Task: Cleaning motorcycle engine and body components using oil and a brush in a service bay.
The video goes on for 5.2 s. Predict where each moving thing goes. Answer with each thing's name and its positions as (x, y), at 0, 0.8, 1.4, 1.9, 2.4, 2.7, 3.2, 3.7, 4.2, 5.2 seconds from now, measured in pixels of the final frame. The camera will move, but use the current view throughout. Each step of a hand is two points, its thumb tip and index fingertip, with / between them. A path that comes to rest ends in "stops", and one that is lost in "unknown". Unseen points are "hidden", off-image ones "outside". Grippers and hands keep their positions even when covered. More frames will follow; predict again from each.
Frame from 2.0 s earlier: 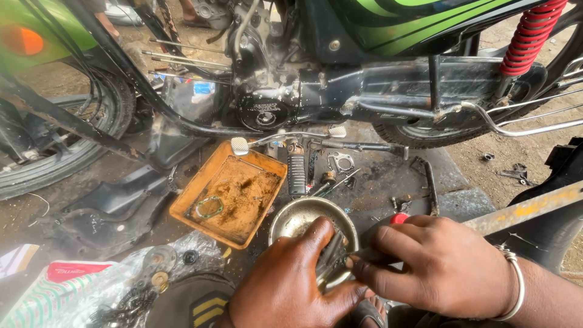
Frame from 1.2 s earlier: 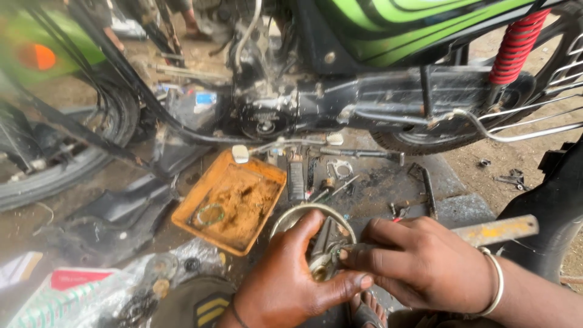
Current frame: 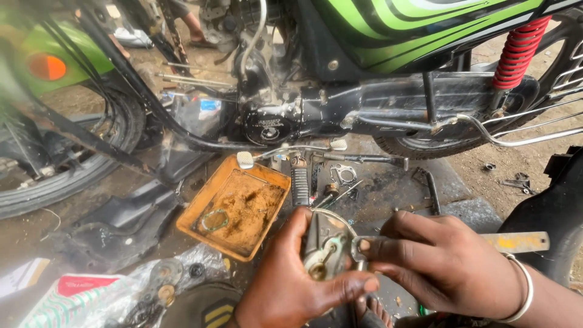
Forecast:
grey metal engine cover: (325, 250) (334, 258) (334, 257) (338, 256) (337, 255) (339, 255) stops
steel hacksaw blade with yellow paint: (496, 243) (488, 239) (495, 235) (497, 236) (506, 240) (504, 241) (508, 245) (505, 246) (510, 245) (518, 248)
left hand: (374, 281)/(339, 222) (372, 285)/(345, 234) (377, 285)/(354, 239) (374, 289)/(338, 228) (382, 280)/(353, 222) (389, 282)/(350, 222) (388, 275)/(354, 223) (394, 279)/(342, 211) (389, 266)/(359, 226) (399, 277)/(359, 222)
right hand: (381, 273)/(366, 251) (384, 280)/(358, 257) (383, 282)/(360, 257) (379, 278)/(359, 255) (378, 272)/(365, 251) (376, 271)/(363, 250) (379, 258)/(367, 241) (375, 269)/(359, 241) (381, 255)/(364, 231) (383, 276)/(360, 243)

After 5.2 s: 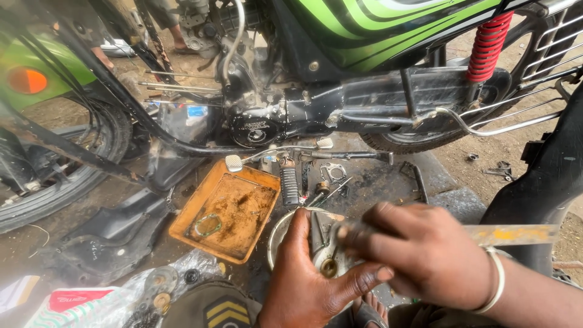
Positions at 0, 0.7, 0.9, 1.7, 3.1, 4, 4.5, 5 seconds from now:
steel hacksaw blade with yellow paint: (492, 235) (499, 239) (499, 235) (500, 231) (493, 258) (503, 257) (497, 253) (496, 253)
left hand: (382, 270)/(344, 219) (386, 290)/(344, 212) (391, 292)/(346, 210) (384, 294)/(348, 216) (388, 268)/(333, 208) (385, 257)/(331, 217) (392, 265)/(338, 218) (388, 259)/(340, 222)
right hand: (368, 270)/(345, 239) (368, 252)/(352, 228) (368, 250)/(354, 227) (366, 250)/(356, 227) (381, 275)/(352, 244) (378, 253)/(357, 234) (375, 266)/(356, 237) (368, 263)/(355, 242)

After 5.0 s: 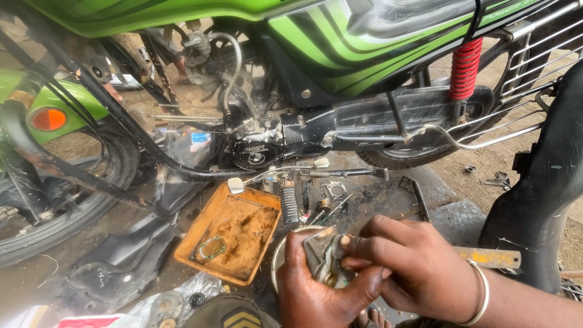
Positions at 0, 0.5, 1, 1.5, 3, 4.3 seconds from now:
grey metal engine cover: (327, 259) (323, 257) (329, 260) (326, 258) (335, 266) (313, 248)
steel hacksaw blade with yellow paint: (475, 257) (475, 255) (468, 251) (475, 254) (470, 249) (463, 248)
left hand: (379, 268)/(335, 235) (376, 265)/(321, 229) (383, 269)/(333, 232) (380, 266)/(323, 232) (387, 277)/(346, 247) (286, 223)/(302, 224)
right hand: (361, 273)/(347, 253) (371, 260)/(356, 240) (364, 275)/(348, 246) (366, 267)/(351, 245) (367, 280)/(352, 253) (351, 292)/(344, 277)

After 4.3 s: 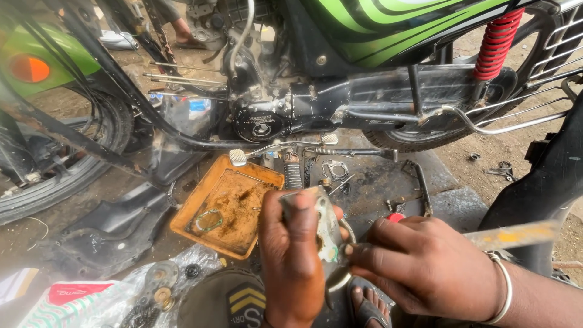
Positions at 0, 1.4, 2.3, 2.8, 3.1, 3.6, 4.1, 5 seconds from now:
grey metal engine cover: (324, 228) (338, 256) (304, 213) (312, 224) (303, 218) (315, 229) (309, 226) (331, 242)
steel hacksaw blade with yellow paint: (492, 238) (471, 212) (362, 203) (369, 202) (359, 233) (440, 223) (466, 246) (476, 248)
left hand: (298, 199)/(312, 202) (332, 193)/(362, 212) (252, 184)/(303, 171) (273, 183)/(315, 176) (262, 187)/(298, 176) (287, 207)/(312, 186) (318, 245)/(310, 180) (384, 274)/(346, 225)
right hand: (361, 275)/(355, 260) (366, 285)/(371, 204) (333, 230)/(349, 181) (358, 235)/(354, 203) (365, 226)/(361, 213) (348, 265)/(335, 220) (357, 282)/(343, 247) (378, 277)/(356, 252)

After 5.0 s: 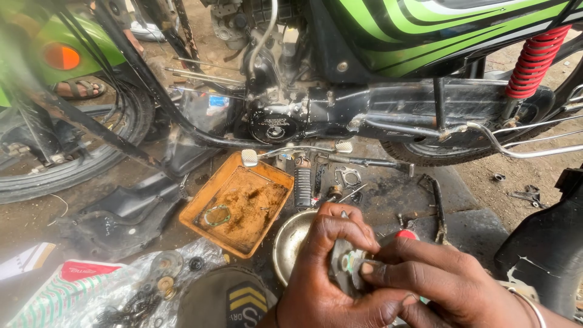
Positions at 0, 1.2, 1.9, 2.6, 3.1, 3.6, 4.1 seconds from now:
steel hacksaw blade with yellow paint: (515, 290) (532, 305) (533, 301) (532, 301) (531, 300) (515, 291) (365, 280)
left hand: (406, 307)/(367, 248) (402, 272)/(357, 234) (409, 272)/(364, 231) (403, 273)/(363, 238) (413, 325)/(349, 212) outside/(344, 210) (433, 327)/(362, 219)
right hand: (397, 307)/(373, 276) (382, 298)/(370, 276) (392, 288)/(375, 271) (380, 294)/(370, 271) (397, 312)/(370, 277) (388, 316)/(365, 283) outside/(368, 282)

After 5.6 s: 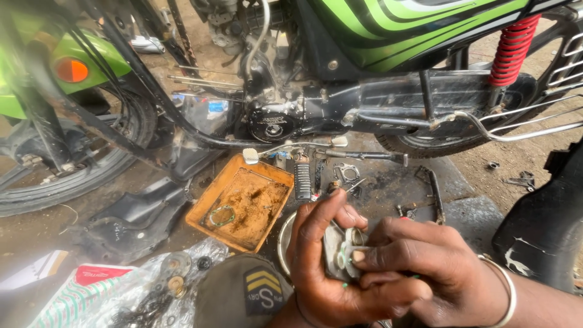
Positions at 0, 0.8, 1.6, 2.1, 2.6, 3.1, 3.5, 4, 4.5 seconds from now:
grey metal engine cover: (342, 251) (345, 252) (345, 255) (340, 255) (342, 255) (342, 251) (345, 251) (352, 256) (352, 261)
steel hacksaw blade with yellow paint: (361, 252) (362, 252) (359, 257) (356, 259) (358, 253) (360, 249) (496, 257) (501, 245) (496, 241)
left hand: (419, 304)/(342, 195) (414, 295)/(347, 207) (416, 316)/(351, 213) (405, 317)/(342, 203) (414, 291)/(357, 202) (413, 292)/(354, 196) (404, 292)/(355, 180) (399, 294)/(388, 201) (396, 299)/(397, 216)
right hand: (386, 289)/(363, 262) (380, 288)/(362, 260) (375, 297)/(360, 261) (379, 292)/(362, 268) (383, 278)/(365, 262) (391, 288)/(366, 260) (390, 281)/(372, 256) (392, 287)/(377, 256) (391, 294)/(371, 267)

